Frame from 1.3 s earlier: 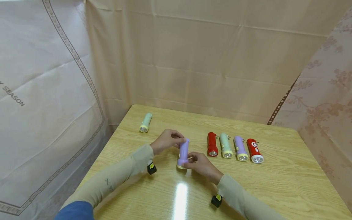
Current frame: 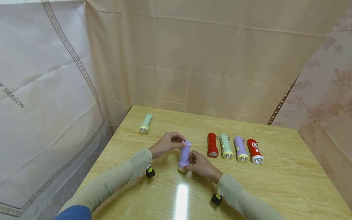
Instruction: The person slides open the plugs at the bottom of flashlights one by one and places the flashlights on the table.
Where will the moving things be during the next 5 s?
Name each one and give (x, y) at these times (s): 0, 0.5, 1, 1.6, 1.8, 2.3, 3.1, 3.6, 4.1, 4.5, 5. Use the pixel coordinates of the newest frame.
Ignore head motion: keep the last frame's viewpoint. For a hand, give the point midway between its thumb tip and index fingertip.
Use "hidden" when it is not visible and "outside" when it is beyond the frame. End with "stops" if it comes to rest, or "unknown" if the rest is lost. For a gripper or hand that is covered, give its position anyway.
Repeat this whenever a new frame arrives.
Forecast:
left hand: (187, 143) (186, 149) (186, 155) (186, 156) (186, 156) (186, 152) stops

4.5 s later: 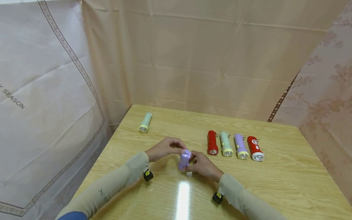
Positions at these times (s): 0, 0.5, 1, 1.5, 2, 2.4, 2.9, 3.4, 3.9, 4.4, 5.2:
left hand: (187, 151) (187, 151) (187, 152) (187, 151) (187, 151) (188, 152) (188, 152) (187, 153) (187, 154) (186, 147) (184, 142)

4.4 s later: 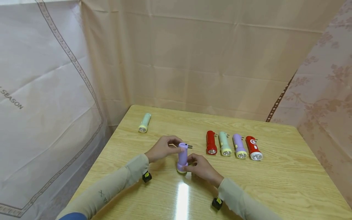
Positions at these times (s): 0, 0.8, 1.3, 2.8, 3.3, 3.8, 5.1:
purple flashlight with yellow rim: (183, 158) (181, 155) (181, 155) (183, 149) (187, 145) (190, 142) (193, 141)
left hand: (185, 147) (183, 142) (182, 142) (184, 136) (188, 133) (192, 131) (194, 130)
right hand: (183, 164) (184, 164) (184, 164) (185, 158) (188, 154) (192, 150) (195, 148)

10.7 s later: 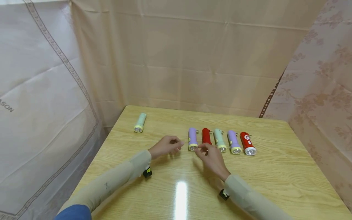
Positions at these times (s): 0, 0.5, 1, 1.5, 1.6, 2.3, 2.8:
left hand: (183, 144) (185, 151) (182, 150) (174, 139) (171, 136) (157, 123) (147, 116)
right hand: (197, 149) (194, 157) (192, 158) (185, 154) (183, 154) (176, 151) (170, 146)

